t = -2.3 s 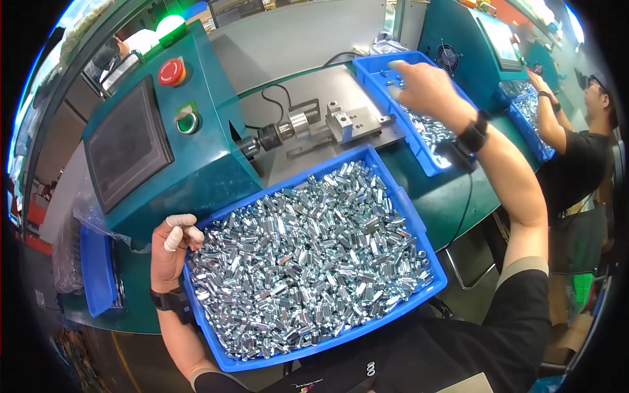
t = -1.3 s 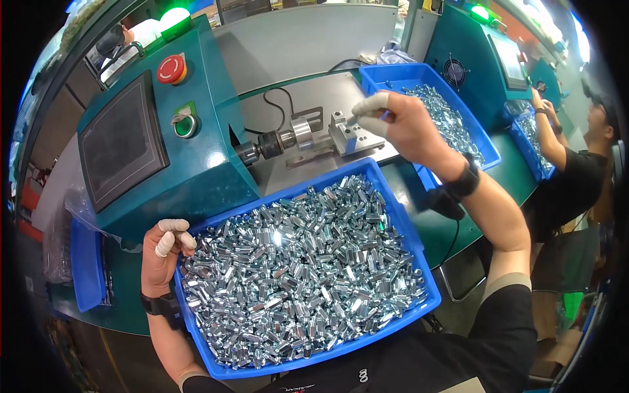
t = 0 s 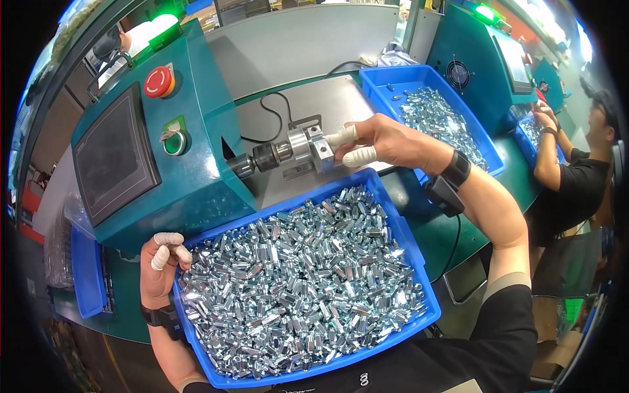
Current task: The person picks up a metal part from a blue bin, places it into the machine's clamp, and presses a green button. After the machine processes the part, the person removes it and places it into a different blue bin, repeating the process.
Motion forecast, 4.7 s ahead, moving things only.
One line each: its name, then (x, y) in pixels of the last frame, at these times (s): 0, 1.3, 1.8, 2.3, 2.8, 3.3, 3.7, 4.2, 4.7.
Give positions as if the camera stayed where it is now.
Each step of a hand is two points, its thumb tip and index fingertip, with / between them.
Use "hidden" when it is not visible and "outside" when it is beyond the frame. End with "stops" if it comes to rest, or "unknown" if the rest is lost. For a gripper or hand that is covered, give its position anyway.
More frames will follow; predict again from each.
sliding metal clamp block: (318, 148) (326, 147) (336, 144) (333, 145) (329, 146) (326, 148) (332, 145) (319, 149) (317, 149)
left hand: (163, 247)/(179, 239) (158, 251)/(173, 240) (193, 228)/(183, 178) (188, 203)/(176, 152) (149, 266)/(159, 255) (135, 256)/(154, 254) (132, 256)/(151, 255) stops
right hand: (346, 161)/(331, 147) (346, 145)/(333, 144) (351, 128)/(344, 131) (350, 130)/(341, 131) (350, 133)/(338, 136) (351, 149)/(335, 143) (355, 165)/(338, 140) (341, 170)/(321, 143) (341, 168)/(321, 145)

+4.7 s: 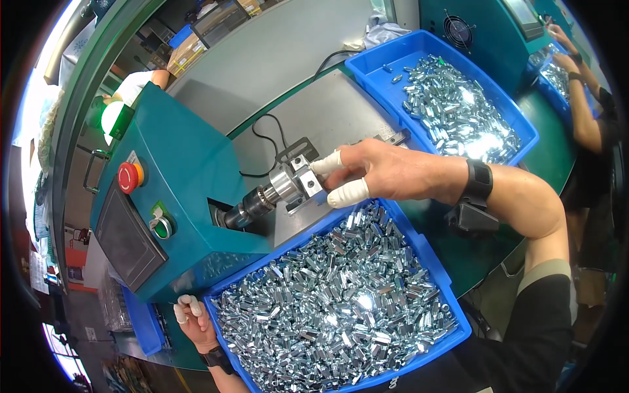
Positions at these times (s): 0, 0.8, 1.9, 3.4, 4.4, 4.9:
sliding metal clamp block: (308, 180) (309, 181) (335, 174) (329, 174) (312, 176) (306, 178)
left hand: (172, 304)/(187, 298) (172, 300)/(186, 294) (195, 261)/(169, 230) (190, 306)/(201, 297) (183, 300)/(196, 294) (184, 301)/(194, 295)
right hand: (331, 205)/(312, 172) (333, 202)/(313, 176) (316, 145)/(320, 114) (349, 162)/(338, 145) (325, 188)/(320, 166) (319, 193)/(316, 169)

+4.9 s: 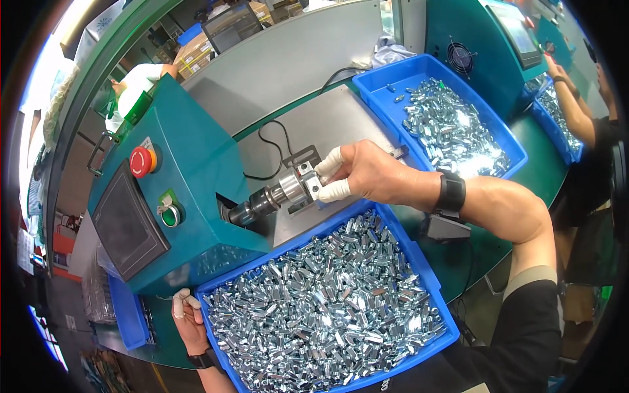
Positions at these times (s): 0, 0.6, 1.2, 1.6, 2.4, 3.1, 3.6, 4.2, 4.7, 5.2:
sliding metal clamp block: (312, 183) (310, 183) (338, 183) (336, 178) (336, 178) (336, 177) (328, 181) (314, 186) (312, 186) (341, 174)
right hand: (322, 198)/(319, 176) (322, 198)/(319, 178) (325, 156)/(326, 125) (420, 119)/(421, 96) (347, 157)/(342, 150) (361, 163)/(335, 155) (352, 187)/(335, 168) (344, 191)/(321, 174) (341, 191)/(322, 178) (334, 157)/(345, 149)

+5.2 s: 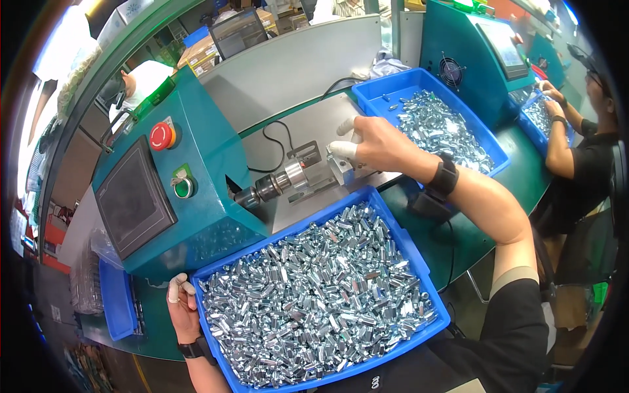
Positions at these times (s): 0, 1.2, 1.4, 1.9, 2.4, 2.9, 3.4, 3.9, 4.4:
sliding metal clamp block: (341, 167) (342, 166) (342, 166) (342, 166) (342, 166) (340, 167) (338, 169) (336, 167) (317, 176)
right hand: (334, 153)/(344, 148) (352, 229)/(350, 220) (355, 229)/(356, 223) (347, 154)/(346, 146) (348, 153)/(341, 146) (353, 163)/(344, 151) (346, 174)/(343, 160) (345, 170)/(341, 161) (338, 181)/(324, 169)

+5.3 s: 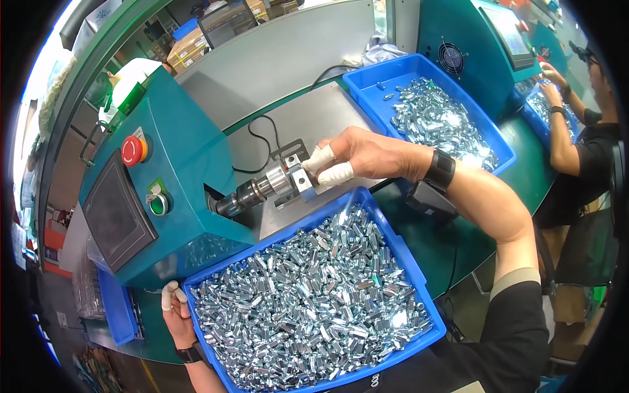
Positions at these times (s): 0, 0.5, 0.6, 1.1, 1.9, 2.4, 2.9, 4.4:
sliding metal clamp block: (300, 178) (298, 180) (300, 180) (328, 173) (322, 171) (322, 171) (322, 171) (302, 179)
right hand: (322, 184)/(304, 173) (319, 182)/(303, 174) (319, 181)/(304, 174) (316, 153)/(325, 137) (392, 196)/(383, 181) (364, 202)/(349, 194) (332, 150)/(328, 142) (325, 177)/(310, 168)

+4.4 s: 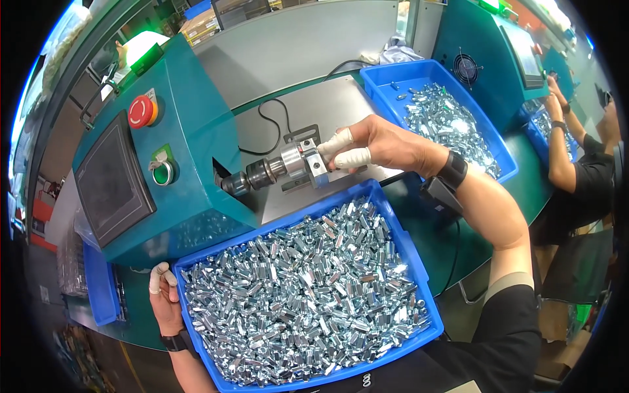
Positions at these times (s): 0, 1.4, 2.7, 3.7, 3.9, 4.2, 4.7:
sliding metal clamp block: (314, 164) (340, 155) (340, 155) (332, 157) (321, 159) (314, 163) (311, 164)
right hand: (338, 165)/(321, 154) (376, 115)/(377, 94) (347, 140)/(343, 133) (342, 152)/(337, 143) (332, 160)/(327, 149) (329, 160)/(320, 152) (331, 161)/(318, 153)

